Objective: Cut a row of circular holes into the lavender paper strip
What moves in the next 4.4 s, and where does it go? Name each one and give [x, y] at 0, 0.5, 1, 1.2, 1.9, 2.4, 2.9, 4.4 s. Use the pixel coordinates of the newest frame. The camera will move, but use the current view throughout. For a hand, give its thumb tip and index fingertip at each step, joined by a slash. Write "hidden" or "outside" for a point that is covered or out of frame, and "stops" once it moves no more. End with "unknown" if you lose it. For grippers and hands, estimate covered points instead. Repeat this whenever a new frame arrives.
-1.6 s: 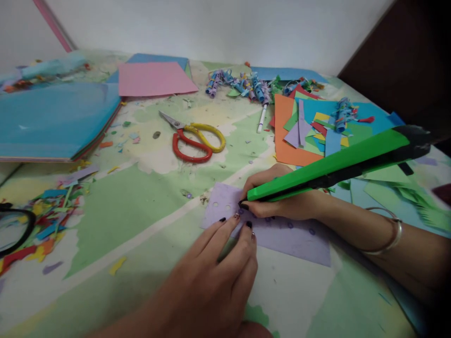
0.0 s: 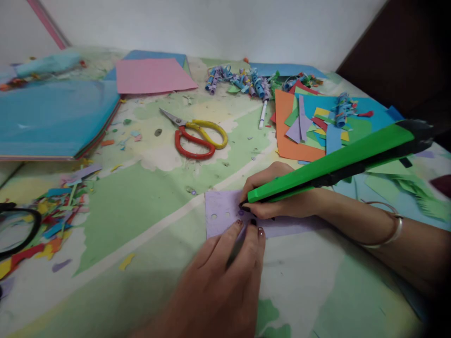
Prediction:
lavender paper strip with circles: [268, 224] [269, 224] [270, 224] [270, 221] [252, 233] [227, 218] [226, 215] [229, 207]
green and black utility knife: [335, 165] [333, 166] [379, 138] [390, 148] [317, 172] [324, 172] [331, 171] [322, 170]
left hand: [247, 278]/[265, 239] outside/[264, 242] [256, 304]/[267, 262] outside/[264, 254] [271, 335]/[256, 256] [233, 298]/[255, 257] [233, 298]/[253, 256] [278, 337]/[248, 251]
right hand: [251, 207]/[246, 210] [249, 209]/[246, 210] [252, 191]/[251, 195] [256, 181]/[256, 185] [238, 225]/[240, 223] [241, 224]/[238, 223] [241, 222]/[240, 222] [240, 217]/[237, 217]

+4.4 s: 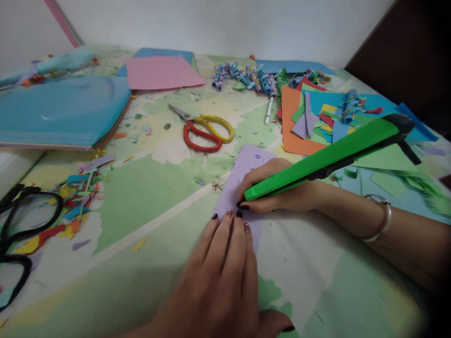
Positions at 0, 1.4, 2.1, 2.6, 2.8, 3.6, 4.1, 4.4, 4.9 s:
green and black utility knife: [328, 160] [315, 154] [318, 153] [319, 152] [320, 153] [314, 164] [312, 157] [309, 160] [306, 161]
left hand: [281, 316]/[253, 238] [291, 326]/[258, 231] [288, 332]/[259, 230] [291, 331]/[260, 229] outside/[259, 230] outside/[259, 230] [290, 307]/[260, 236] stops

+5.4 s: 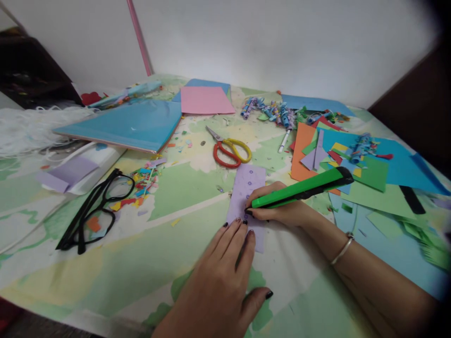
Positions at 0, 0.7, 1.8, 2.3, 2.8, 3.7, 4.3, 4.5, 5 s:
lavender paper strip with circles: [242, 201] [243, 202] [243, 202] [243, 202] [244, 203] [248, 203] [252, 205] stops
green and black utility knife: [300, 191] [303, 196] [305, 192] [308, 196] [304, 190] [316, 191] [321, 198] [328, 199] [331, 203]
left hand: [266, 288]/[257, 238] [268, 289]/[257, 238] [268, 287]/[256, 238] [281, 304]/[257, 238] [302, 318]/[260, 235] [272, 288]/[280, 253] [251, 234]/[256, 196] stops
right hand: [251, 214]/[249, 212] [250, 216]/[247, 216] [251, 215]/[250, 215] [251, 216]/[248, 216] [253, 214]/[249, 214] [256, 216]/[254, 216] [258, 212]/[259, 213] stops

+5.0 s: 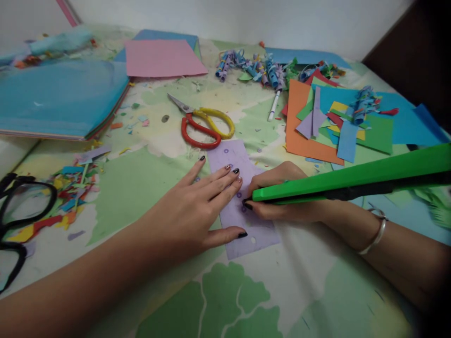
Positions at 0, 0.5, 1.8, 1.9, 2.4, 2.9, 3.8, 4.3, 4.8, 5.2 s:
lavender paper strip with circles: [241, 195] [238, 199] [235, 196] [234, 196] [231, 192] [225, 197] [225, 204] [223, 209] stops
green and black utility knife: [352, 180] [351, 193] [354, 182] [351, 181] [355, 206] [334, 170] [356, 183] [339, 167] stops
left hand: [243, 231]/[243, 183] [249, 235]/[237, 191] [218, 179]/[208, 147] [223, 184]/[211, 144] [207, 153]/[204, 142] [198, 175]/[193, 146] [231, 222]/[238, 178] [234, 225]/[229, 181] stops
right hand: [251, 204]/[251, 206] [248, 212]/[252, 213] [248, 208]/[248, 209] stops

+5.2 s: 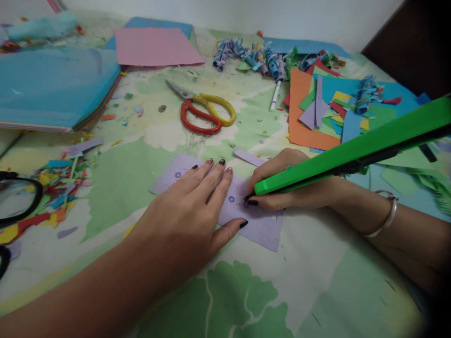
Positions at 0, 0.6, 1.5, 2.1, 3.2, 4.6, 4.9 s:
lavender paper strip with circles: [225, 203] [225, 203] [226, 203] [226, 204] [226, 203] [214, 201] [215, 201]
green and black utility knife: [354, 154] [354, 157] [359, 159] [355, 161] [361, 183] [361, 164] [360, 155]
left hand: [238, 218]/[232, 173] [240, 219]/[231, 173] [240, 219]/[232, 172] [242, 220]/[231, 173] [239, 218]/[231, 173] [250, 237]/[249, 213] [242, 237]/[246, 216]

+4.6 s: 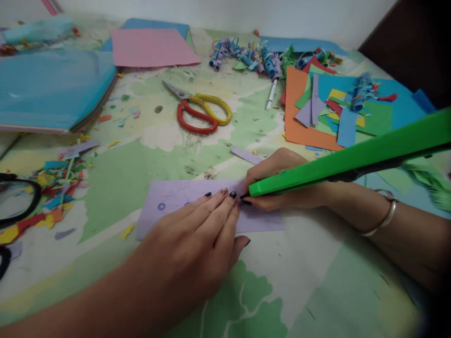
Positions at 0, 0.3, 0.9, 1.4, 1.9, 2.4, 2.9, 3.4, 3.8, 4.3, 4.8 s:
lavender paper strip with circles: [210, 199] [211, 199] [210, 199] [210, 199] [210, 200] [211, 200] [210, 200] [210, 200] [210, 200] [209, 198] [227, 203]
green and black utility knife: [352, 161] [351, 152] [349, 152] [348, 151] [349, 159] [352, 158] [352, 168] [349, 159] [347, 161] [358, 178] [341, 145]
left hand: [245, 234]/[244, 210] [237, 234]/[242, 213] [231, 231]/[243, 213] [236, 230]/[244, 214] [235, 229]/[243, 212] [238, 231]/[242, 212] [238, 230]/[243, 212] [237, 230]/[242, 211] [235, 231]/[242, 211] [237, 232]/[243, 215] [245, 240]/[251, 220]

